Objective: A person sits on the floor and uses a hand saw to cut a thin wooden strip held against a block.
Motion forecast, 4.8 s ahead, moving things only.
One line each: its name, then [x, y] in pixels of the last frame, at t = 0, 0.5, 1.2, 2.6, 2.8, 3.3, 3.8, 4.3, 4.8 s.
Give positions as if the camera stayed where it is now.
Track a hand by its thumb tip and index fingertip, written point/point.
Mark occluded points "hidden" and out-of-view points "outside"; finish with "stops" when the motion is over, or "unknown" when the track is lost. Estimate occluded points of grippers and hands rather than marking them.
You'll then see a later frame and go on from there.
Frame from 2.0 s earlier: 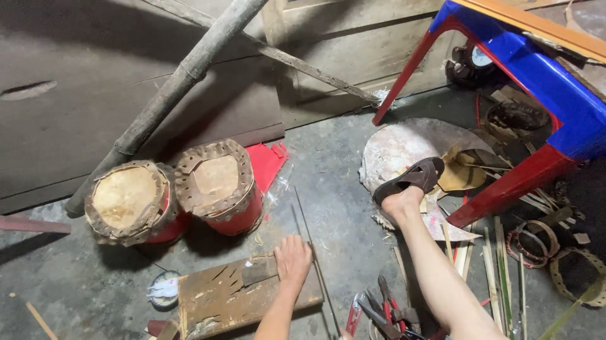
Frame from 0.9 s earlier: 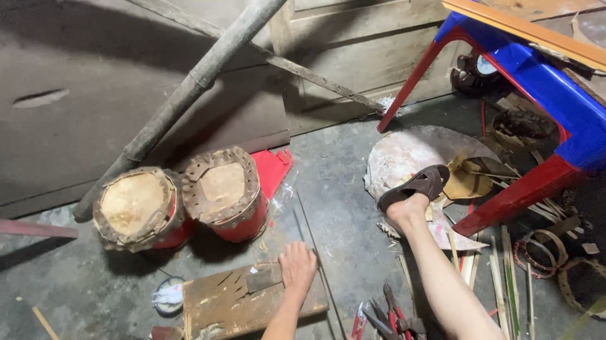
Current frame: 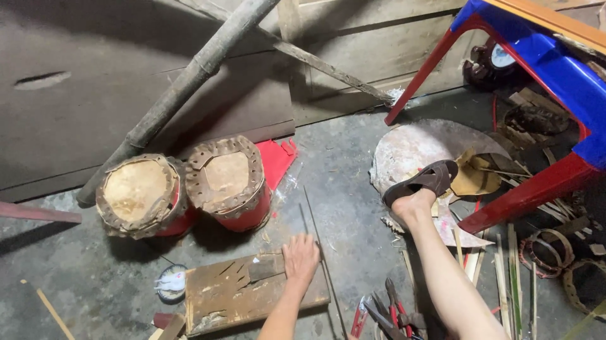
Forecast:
left hand: [312, 245]/[309, 242] [310, 244]/[308, 242] [302, 265]/[280, 242] [215, 276]/[188, 283] [217, 277]/[191, 282] [311, 247]/[303, 239] [304, 243]/[303, 248] [305, 245]/[305, 248] [314, 247]/[308, 240]
right hand: [429, 172]/[419, 171] [428, 175]/[417, 174] [436, 175]/[425, 175] [442, 175]/[425, 171] [443, 175]/[425, 171] [439, 178]/[424, 175] [431, 176]/[418, 173] [428, 175]/[413, 172] [434, 174]/[415, 171]

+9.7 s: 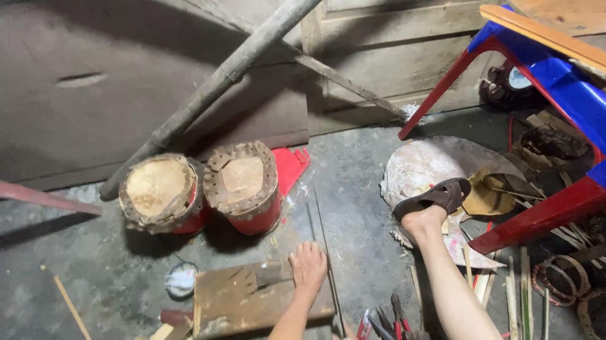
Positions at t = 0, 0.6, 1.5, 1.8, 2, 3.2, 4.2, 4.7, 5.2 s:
thin-bladed hand saw: [329, 260] [332, 269] [330, 262] [332, 269] [332, 269] [329, 264] [329, 269] [330, 272] [328, 257]
right hand: [445, 189]/[429, 187] [444, 187]/[429, 184] [442, 187]/[425, 185] [443, 186]/[421, 181] [442, 188]/[423, 184] [443, 188]/[426, 184] [439, 186]/[422, 182] [440, 186]/[425, 183] [440, 184]/[420, 178]

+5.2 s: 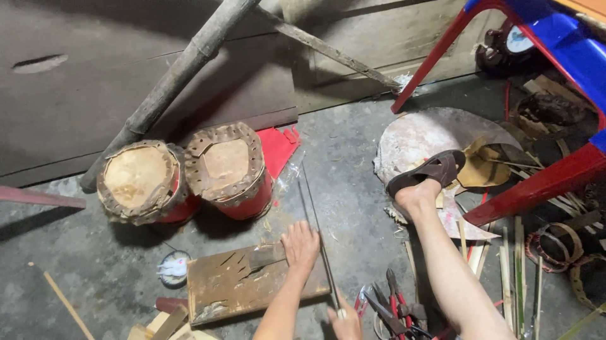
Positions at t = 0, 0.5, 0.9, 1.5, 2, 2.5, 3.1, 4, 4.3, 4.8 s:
thin-bladed hand saw: [321, 241] [320, 239] [321, 240] [322, 244] [320, 231] [324, 248] [321, 238] [323, 259] [320, 240] [320, 232]

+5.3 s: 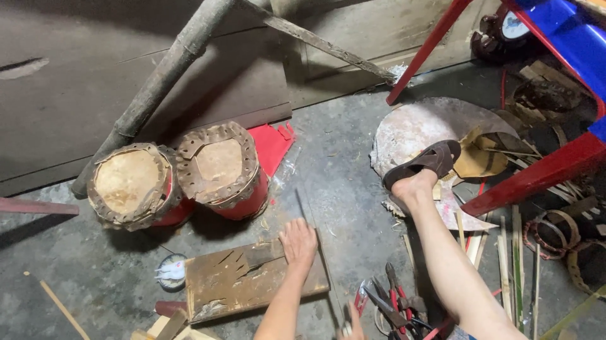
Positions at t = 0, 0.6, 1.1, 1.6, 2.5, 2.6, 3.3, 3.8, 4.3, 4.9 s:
thin-bladed hand saw: [321, 254] [318, 234] [315, 229] [321, 245] [323, 254] [322, 254] [322, 247] [324, 252] [319, 231] [323, 255]

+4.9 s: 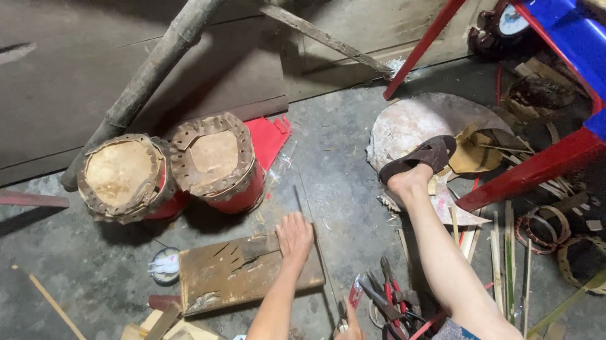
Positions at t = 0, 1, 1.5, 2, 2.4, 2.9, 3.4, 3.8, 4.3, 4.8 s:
thin-bladed hand saw: [318, 248] [319, 245] [314, 221] [318, 234] [319, 236] [321, 251] [318, 229] [317, 228] [315, 229] [319, 251]

